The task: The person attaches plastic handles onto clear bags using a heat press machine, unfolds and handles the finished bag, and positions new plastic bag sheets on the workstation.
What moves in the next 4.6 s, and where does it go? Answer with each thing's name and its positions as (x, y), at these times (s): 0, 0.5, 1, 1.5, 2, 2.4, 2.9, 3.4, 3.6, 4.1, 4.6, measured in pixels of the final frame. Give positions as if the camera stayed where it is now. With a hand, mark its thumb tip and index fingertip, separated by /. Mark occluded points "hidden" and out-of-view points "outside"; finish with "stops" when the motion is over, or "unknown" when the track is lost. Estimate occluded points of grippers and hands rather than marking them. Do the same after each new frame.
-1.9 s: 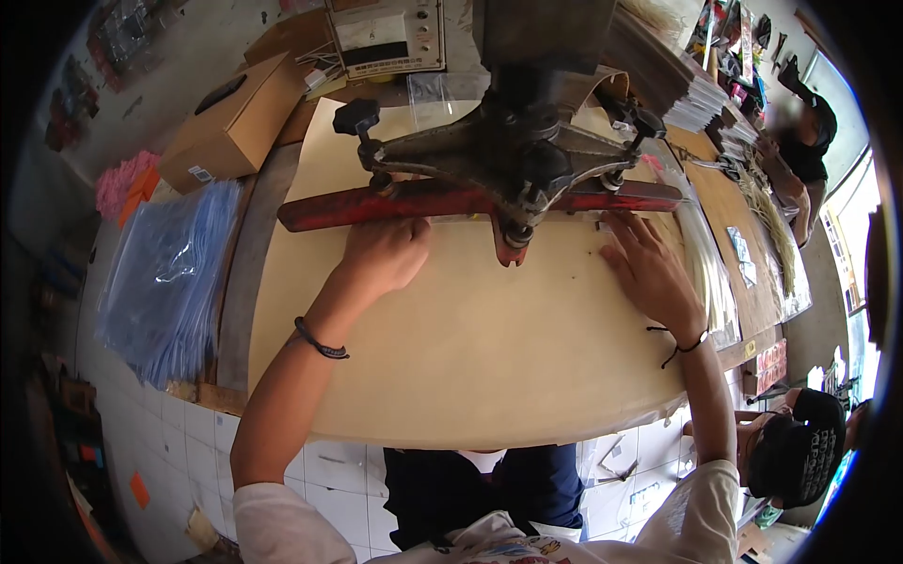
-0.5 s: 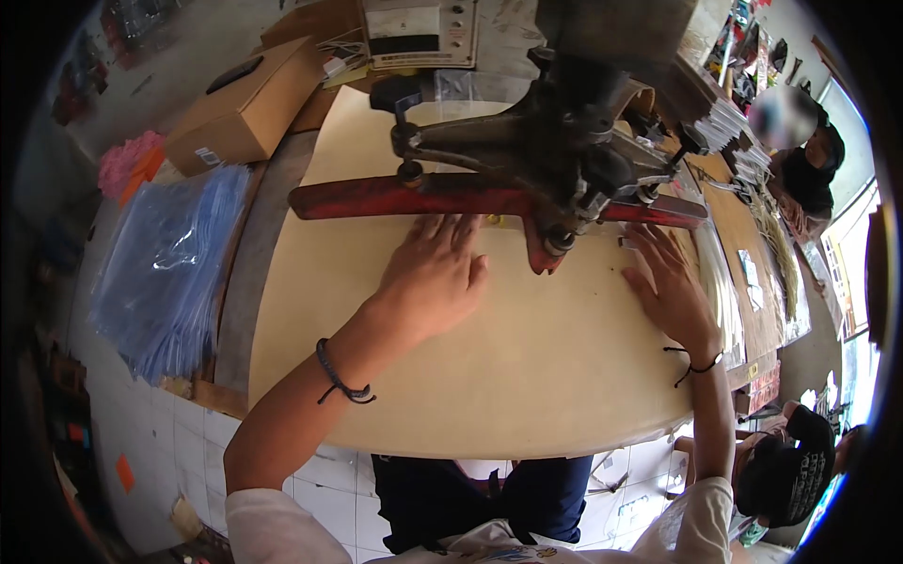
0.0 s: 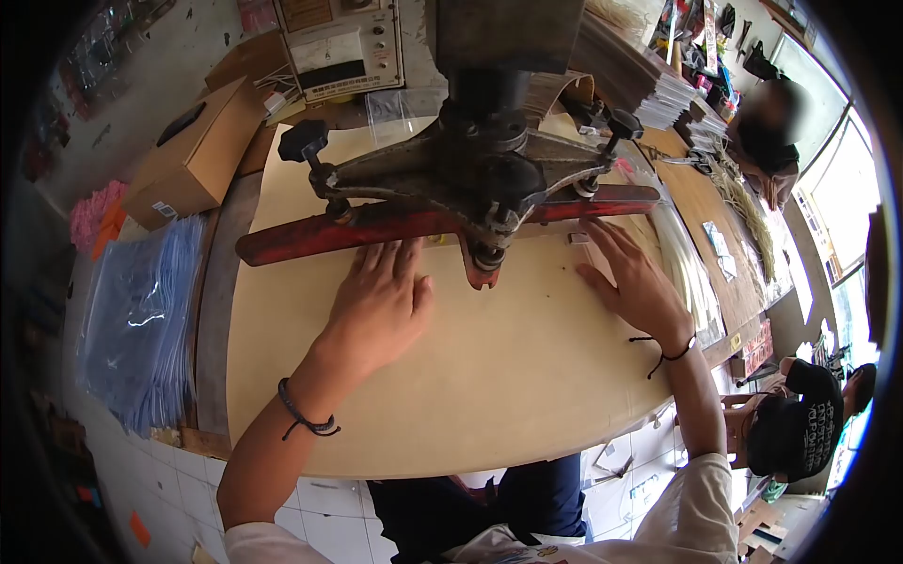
left hand: (419, 280)/(406, 233) (419, 281)/(408, 230) (419, 278)/(406, 228) (419, 277)/(405, 230) (421, 279)/(408, 234) (418, 283)/(405, 235) (424, 290)/(415, 243) (429, 290)/(416, 251) (430, 290)/(415, 250) (422, 291)/(413, 243) (418, 295)/(405, 250)
right hand: (586, 267)/(586, 223) (588, 265)/(582, 222) (586, 261)/(586, 230) (584, 263)/(581, 234) (579, 264)/(579, 234) (578, 264)/(578, 235) (568, 275)/(566, 241) (573, 272)/(579, 233) (573, 273)/(579, 234) (571, 271)/(586, 229) (570, 271)/(588, 229)

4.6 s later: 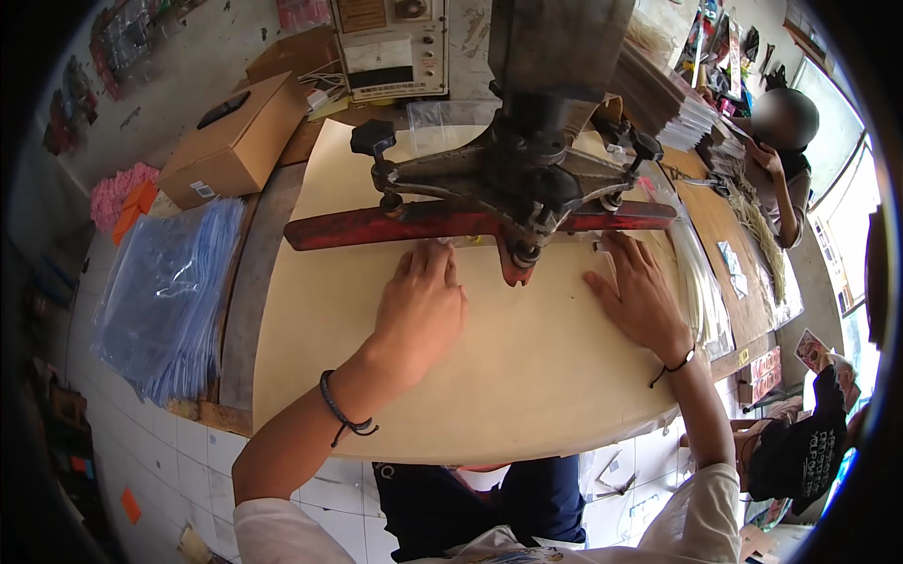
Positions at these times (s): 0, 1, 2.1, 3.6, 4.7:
clear plastic handle strip: hidden hidden hidden (553, 381) (530, 325)
left hand: (455, 288)/(445, 245) (514, 403)/(495, 404) (554, 420)/(529, 410) (536, 409)/(515, 421) (462, 322)/(464, 331)
right hand: (594, 275)/(612, 239) (679, 329)/(684, 315) (706, 311)/(711, 305) (580, 374)/(569, 377) (600, 323)/(590, 330)

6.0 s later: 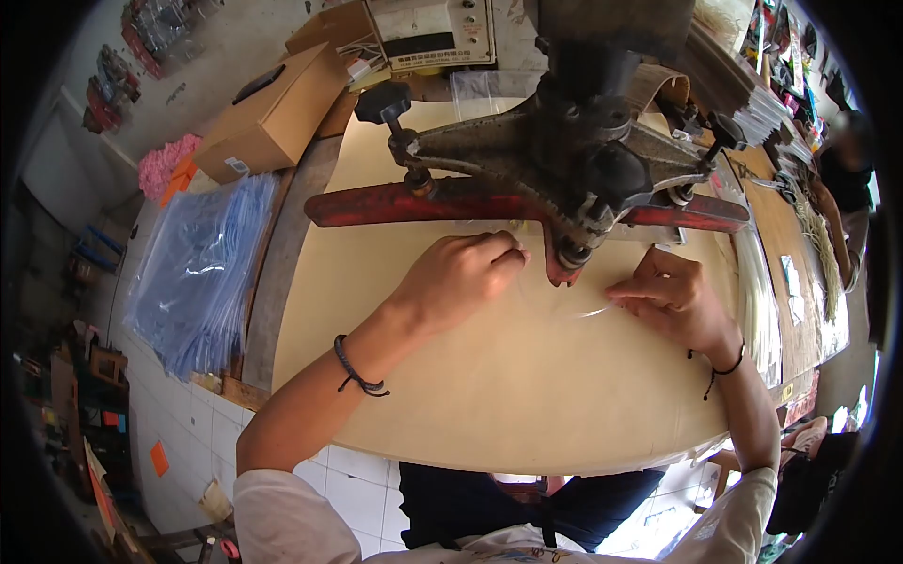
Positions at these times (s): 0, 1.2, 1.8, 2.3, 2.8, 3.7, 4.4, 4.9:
clear plastic handle strip: (562, 312) (567, 303) (569, 287) (577, 282) (577, 277) (576, 278) (577, 277) (586, 282)
left hand: (501, 270)/(514, 257) (503, 269)/(510, 244) (496, 279)/(512, 227) (491, 282)/(509, 228) (493, 281)/(507, 231) (491, 281)/(508, 230) (492, 282)/(511, 230) (485, 308)/(513, 257)
right hand: (630, 306)/(615, 292) (642, 295)/(631, 285) (645, 283)/(639, 278) (646, 277)/(645, 268) (645, 270)/(639, 261) (642, 264)/(642, 256) (644, 265)/(642, 259) (678, 276)/(674, 278)

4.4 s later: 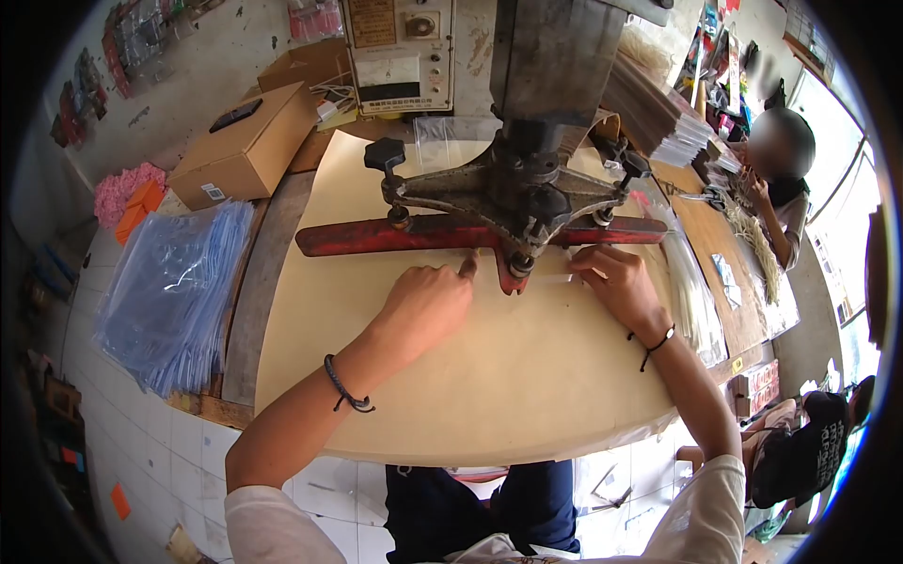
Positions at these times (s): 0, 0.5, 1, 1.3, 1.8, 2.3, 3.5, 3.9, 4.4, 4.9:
left hand: (454, 296)/(468, 252) (452, 315)/(471, 273) (451, 436)/(442, 424) (448, 427)/(439, 424) (448, 427)/(439, 424) (445, 431)/(440, 424) (458, 428)/(444, 419) (430, 411)/(412, 396) stops
right hand: (580, 272)/(579, 267) (609, 276)/(606, 277) (576, 404)/(569, 408) (610, 306)/(619, 266) (602, 282)/(611, 250) (609, 299)/(621, 269) (641, 394)/(628, 388) stops

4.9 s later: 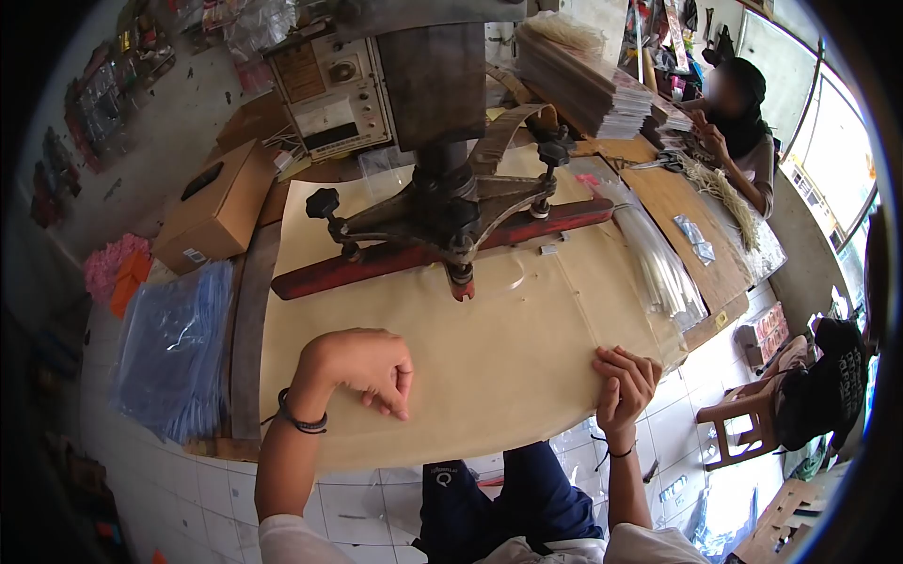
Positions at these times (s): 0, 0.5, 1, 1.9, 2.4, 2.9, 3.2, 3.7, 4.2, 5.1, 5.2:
clear plastic handle strip: (490, 292) (490, 292) (490, 292) (490, 292) (490, 292) (490, 292) (490, 292) (490, 292) (490, 292) (476, 306) (476, 306)
left hand: (405, 420)/(388, 405) (405, 420)/(388, 404) (405, 420)/(388, 403) (403, 421)/(390, 405) (403, 422)/(392, 407) (404, 420)/(394, 406) (404, 422)/(399, 406) (425, 387)/(408, 364) (432, 321)/(422, 278) (418, 318)/(422, 277) (418, 316)/(422, 275)

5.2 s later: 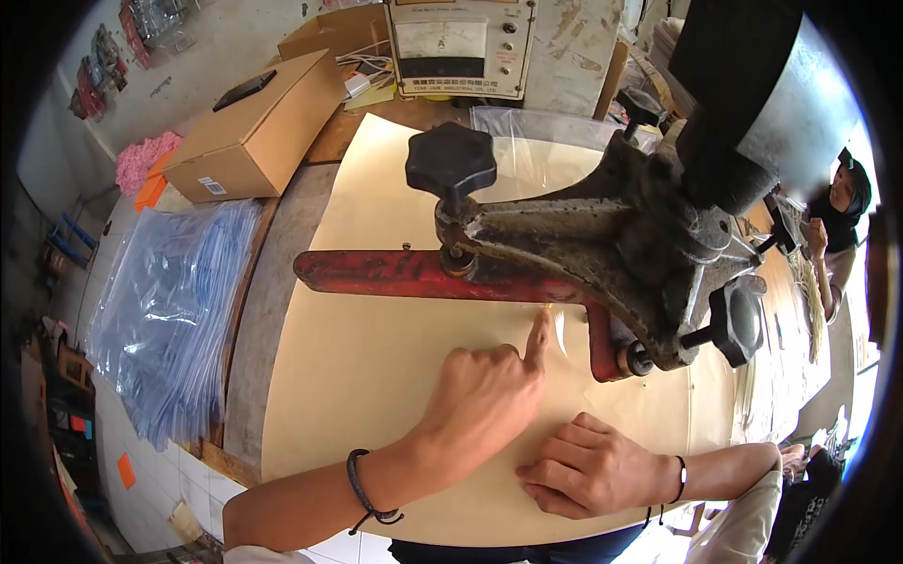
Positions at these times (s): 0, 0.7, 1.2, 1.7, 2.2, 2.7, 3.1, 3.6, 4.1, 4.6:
clear plastic handle strip: (586, 372) (600, 379) (613, 383) (602, 382) (599, 376) stops
left hand: (514, 372)/(536, 316) (522, 363)/(535, 328) (533, 356)/(547, 304) (521, 355)/(549, 301) (525, 355)/(544, 300) (528, 352)/(546, 297) (533, 353)/(548, 301) (544, 347)/(557, 294) (544, 345)/(549, 294) (542, 346)/(541, 292)
right hand: (535, 486)/(536, 474) (572, 494)/(570, 482) (676, 372)/(680, 327) (633, 384)/(667, 315) (621, 373)/(658, 307) stops

